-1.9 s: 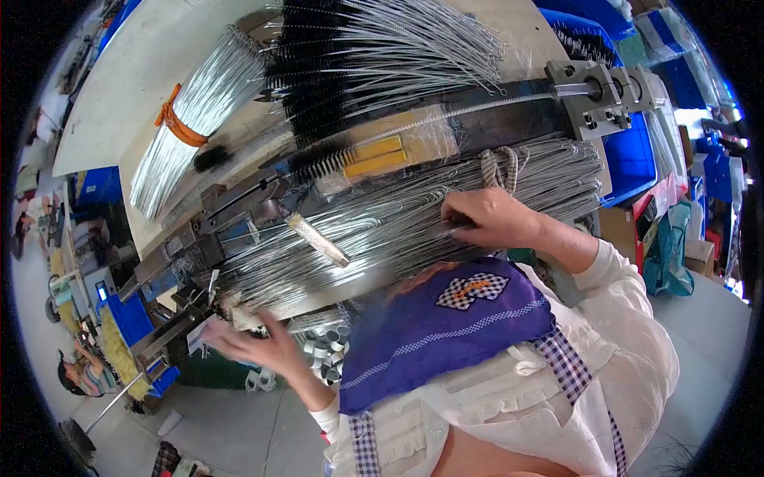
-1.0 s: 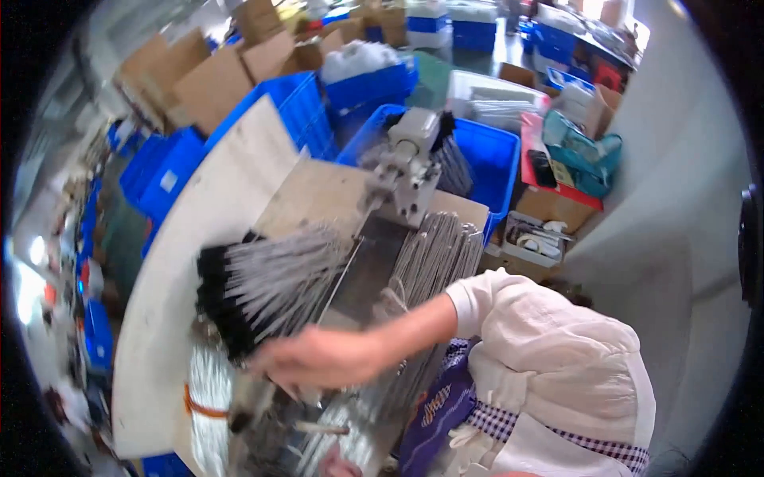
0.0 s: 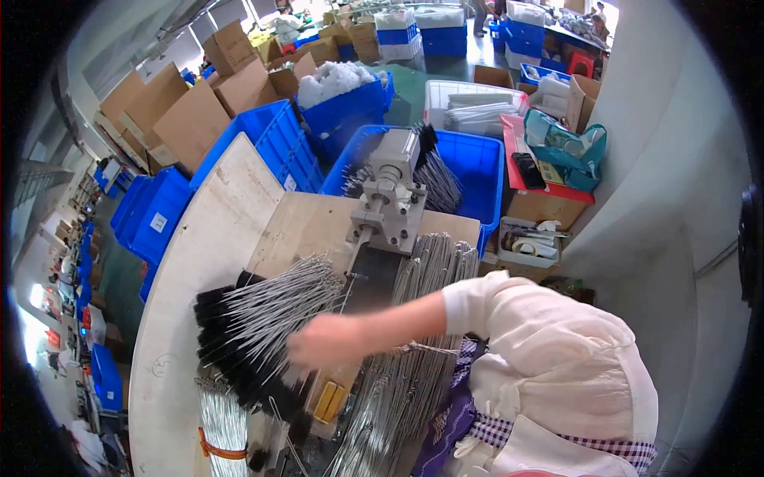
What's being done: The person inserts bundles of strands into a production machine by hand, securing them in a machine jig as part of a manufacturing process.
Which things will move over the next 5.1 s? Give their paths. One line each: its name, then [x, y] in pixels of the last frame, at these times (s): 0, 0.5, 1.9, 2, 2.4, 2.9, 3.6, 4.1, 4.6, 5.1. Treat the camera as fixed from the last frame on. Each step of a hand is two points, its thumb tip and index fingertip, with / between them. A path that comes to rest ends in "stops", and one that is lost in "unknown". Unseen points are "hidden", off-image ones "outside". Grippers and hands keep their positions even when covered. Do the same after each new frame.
yellow bristle holder block: [331, 402] [331, 402] [331, 402] [331, 402] [331, 402] [331, 402] [325, 325] [302, 348] [303, 414] [293, 433]
small flat metal plate: hidden hidden hidden [286, 453] [297, 451] [366, 427] [324, 313] [304, 352] [286, 388] [279, 419]
machine clamp lever with pale handle: hidden hidden hidden hidden outside [326, 472] stops
black twisted-wire brush: [314, 388] [342, 366] hidden hidden hidden hidden hidden hidden hidden hidden
U-shaped wire brush stem: [284, 435] hidden hidden hidden [333, 340] [318, 382] stops
left hand: outside outside outside/[280, 476] [320, 458]/[330, 446] outside outside outside [300, 430]/[316, 427] [303, 431]/[320, 422] [281, 467]/[294, 424]
right hand: [307, 381]/[306, 356] [358, 354]/[352, 348] [296, 430]/[290, 428] [291, 434]/[288, 434] [300, 448]/[297, 446] [355, 420]/[342, 424] [327, 311]/[325, 303] [301, 345]/[298, 337] [299, 403]/[296, 405] [302, 404]/[281, 413]

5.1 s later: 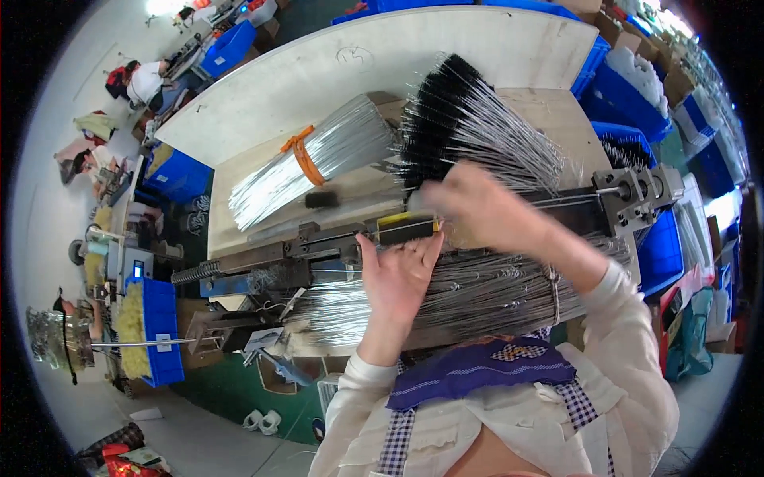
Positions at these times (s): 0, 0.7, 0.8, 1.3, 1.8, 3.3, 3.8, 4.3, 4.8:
yellow bristle holder block: [406, 223] [407, 222] [405, 223] [401, 223] [400, 223] [449, 239] [467, 234] stops
small flat metal plate: [423, 200] [412, 220] [410, 220] [407, 221] [403, 220] hidden hidden hidden hidden
machine clamp lever with pale handle: [383, 282] [383, 282] [383, 282] [383, 282] [383, 282] [383, 282] [383, 282] [383, 282] [423, 267]
blue cutter handle: [292, 371] [292, 371] [292, 371] [292, 371] [292, 371] [292, 371] [262, 380] [274, 374] [289, 366]
U-shaped wire brush stem: hidden hidden hidden hidden hidden hidden [493, 282] [574, 268] [460, 212]
bundle of black bristles: [405, 233] [410, 230] [409, 230] [408, 230] [407, 230] [445, 221] stops
left hand: [354, 235]/[415, 217] [364, 233]/[421, 219] [361, 232]/[418, 223] [359, 239]/[408, 223] [361, 242]/[409, 229] [430, 253]/[441, 243] [274, 375]/[236, 378] [322, 341]/[279, 339] [439, 306]/[449, 288]
right hand: [459, 215]/[434, 199] [442, 218]/[431, 212] [442, 224]/[429, 218] [431, 215]/[426, 211] [427, 217]/[423, 210] [512, 316]/[502, 303] [538, 258]/[541, 247] [674, 168]/[667, 169] [439, 288]/[430, 281]

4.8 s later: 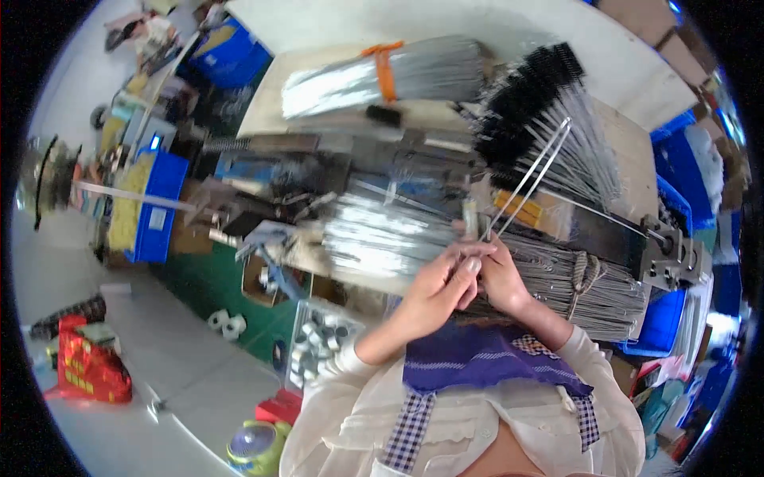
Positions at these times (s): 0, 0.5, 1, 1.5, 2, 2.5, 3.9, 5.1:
yellow bristle holder block: [519, 209] [519, 209] [519, 209] [519, 209] [519, 209] hidden [512, 206] [487, 179]
small flat metal plate: hidden hidden hidden [613, 152] [536, 154] [421, 167] hidden hidden
machine clamp lever with pale handle: [470, 219] [490, 211] [529, 195] [529, 195] [529, 195] [422, 206] [430, 212] [430, 212]
U-shaped wire brush stem: [567, 199] [567, 199] [566, 203] [590, 110] hidden hidden hidden hidden
U-shaped wire brush stem: [529, 179] [518, 180] [507, 180] [565, 209] [603, 232] [611, 201] [581, 201] [581, 201]
bundle of black bristles: [511, 181] [511, 181] [503, 185] [566, 59] hidden hidden hidden hidden
left hand: [476, 264]/[488, 250] [394, 254]/[379, 269] [467, 246]/[465, 267] [385, 253]/[377, 251] [562, 232]/[543, 226] [410, 209]/[420, 233] [306, 211]/[323, 216] [463, 179]/[473, 202]
right hand: [470, 249]/[462, 239] [422, 223]/[405, 191] [593, 225]/[592, 212] [620, 168]/[621, 161] [646, 224]/[645, 216] [440, 177]/[438, 164] [521, 201]/[531, 190] [509, 191]/[493, 172]

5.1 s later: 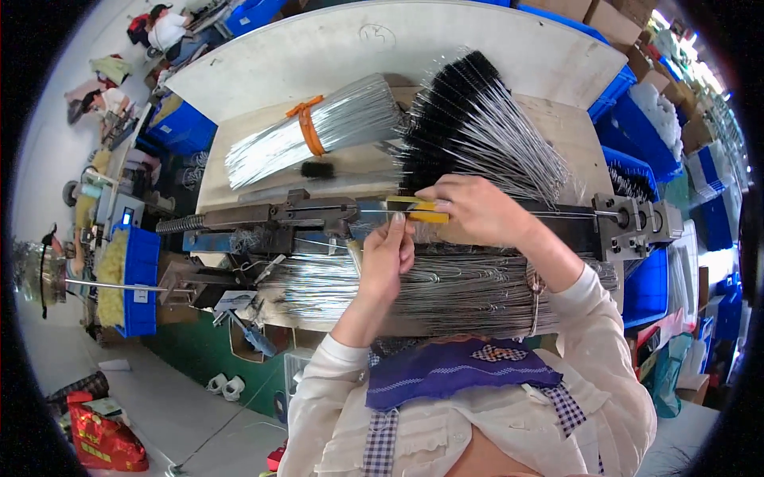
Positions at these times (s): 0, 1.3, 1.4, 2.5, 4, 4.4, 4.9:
yellow bristle holder block: [418, 210] [395, 205] [395, 206] [385, 206] [456, 233] stops
small flat metal plate: hidden hidden hidden hidden [673, 231] [627, 172] [441, 262]
machine clamp lever with pale handle: [356, 255] [356, 255] [356, 255] [356, 255] [356, 255] [356, 255] [405, 266]
blue cutter handle: [258, 339] [258, 339] [258, 339] [258, 339] [231, 342] [256, 339] [256, 339]
U-shaped wire brush stem: hidden hidden hidden hidden [545, 284] [529, 235] [506, 225]
bundle of black bristles: [398, 206] [389, 216] [388, 217] [385, 214] [428, 213] stops
left hand: [396, 215]/[410, 234] [340, 218]/[402, 211] [341, 219]/[403, 211] [330, 218]/[391, 210] [247, 343]/[219, 349] [440, 333]/[422, 276] [343, 323]/[351, 295]
right hand: [440, 217]/[421, 203] [424, 221]/[406, 215] [423, 219]/[405, 213] [430, 220]/[422, 200] [649, 226]/[644, 219] [596, 170]/[584, 153] [419, 280]/[420, 251]

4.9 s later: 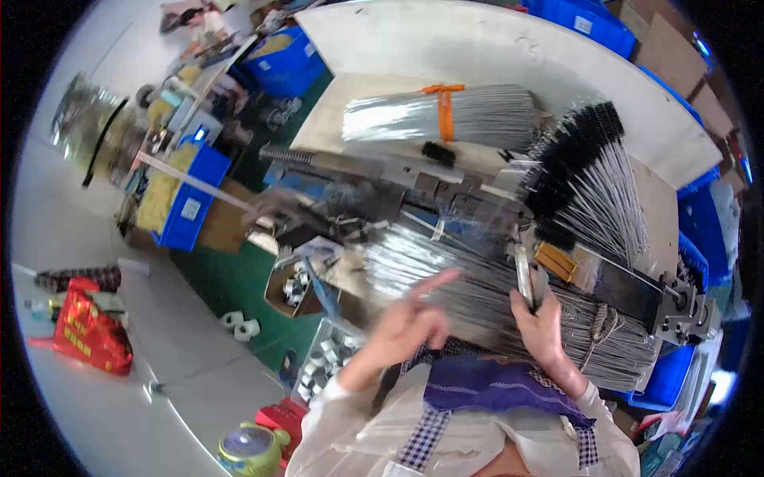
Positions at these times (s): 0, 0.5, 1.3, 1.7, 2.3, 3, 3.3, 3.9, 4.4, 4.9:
yellow bristle holder block: [555, 261] [555, 261] [555, 261] [555, 261] hidden hidden [555, 255] [638, 239] [515, 219] [542, 223]
small flat metal plate: [540, 284] [572, 230] hidden hidden [553, 251] [498, 233] [556, 237] [655, 245] hidden hidden
machine clamp lever with pale handle: [524, 277] [508, 252] [508, 252] [508, 252] [487, 257] [469, 260] stops
U-shaped wire brush stem: [597, 254] [597, 254] [605, 240] [650, 198] hidden hidden hidden hidden hidden hidden
U-shaped wire brush stem: [616, 272] [609, 249] [557, 285] [536, 297] [648, 271] [625, 259] stops
bundle of black bristles: [555, 235] [555, 235] [559, 210] [634, 144] hidden hidden hidden hidden hidden hidden
bundle of black bristles: hidden hidden hidden hidden hidden hidden hidden [629, 279] [591, 255] [540, 226]
left hand: [438, 311]/[453, 286] [489, 267]/[482, 263] [484, 270]/[481, 286] [477, 311]/[465, 314] [538, 230]/[538, 223] [453, 260]/[450, 270] [352, 229]/[367, 238] [612, 286]/[601, 304] [514, 223]/[519, 240] [496, 209]/[542, 219]
right hand: [514, 294]/[523, 267] [571, 253]/[573, 235] [621, 271]/[622, 255] [660, 238]/[661, 226] [568, 249]/[572, 243] [519, 241]/[513, 226] [568, 257]/[570, 246] [648, 239]/[651, 234] [540, 232]/[532, 207] [564, 225]/[562, 205]

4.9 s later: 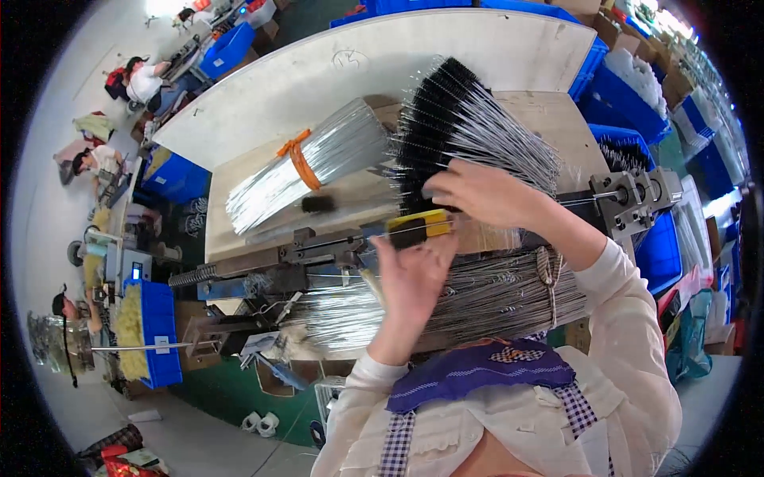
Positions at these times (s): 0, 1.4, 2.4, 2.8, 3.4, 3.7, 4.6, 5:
yellow bristle holder block: [420, 224] [390, 230] [388, 228] [387, 231] [436, 247] [462, 243] stops
small flat metal plate: hidden [391, 226] [387, 239] hidden hidden hidden [653, 157] hidden
machine clamp lever with pale handle: [372, 286] [372, 286] [372, 286] [372, 286] [372, 286] [372, 286] [372, 286] [411, 280]
U-shaped wire brush stem: hidden hidden hidden hidden hidden hidden [563, 241] [397, 226]
bundle of black bristles: [407, 236] [397, 235] [386, 242] [392, 238] [436, 229] stops
left hand: [370, 237]/[426, 215] [344, 248]/[406, 228] [343, 247]/[400, 225] [339, 249]/[397, 240] [421, 257]/[431, 245] [386, 334]/[413, 309] [424, 340]/[358, 291] [403, 315]/[414, 297]
right hand: [445, 211]/[437, 192] [412, 218]/[410, 212] [415, 235]/[411, 228] [436, 245]/[434, 230] [505, 310]/[500, 296] [517, 313]/[511, 299] [630, 150]/[617, 145] [421, 303]/[417, 297]

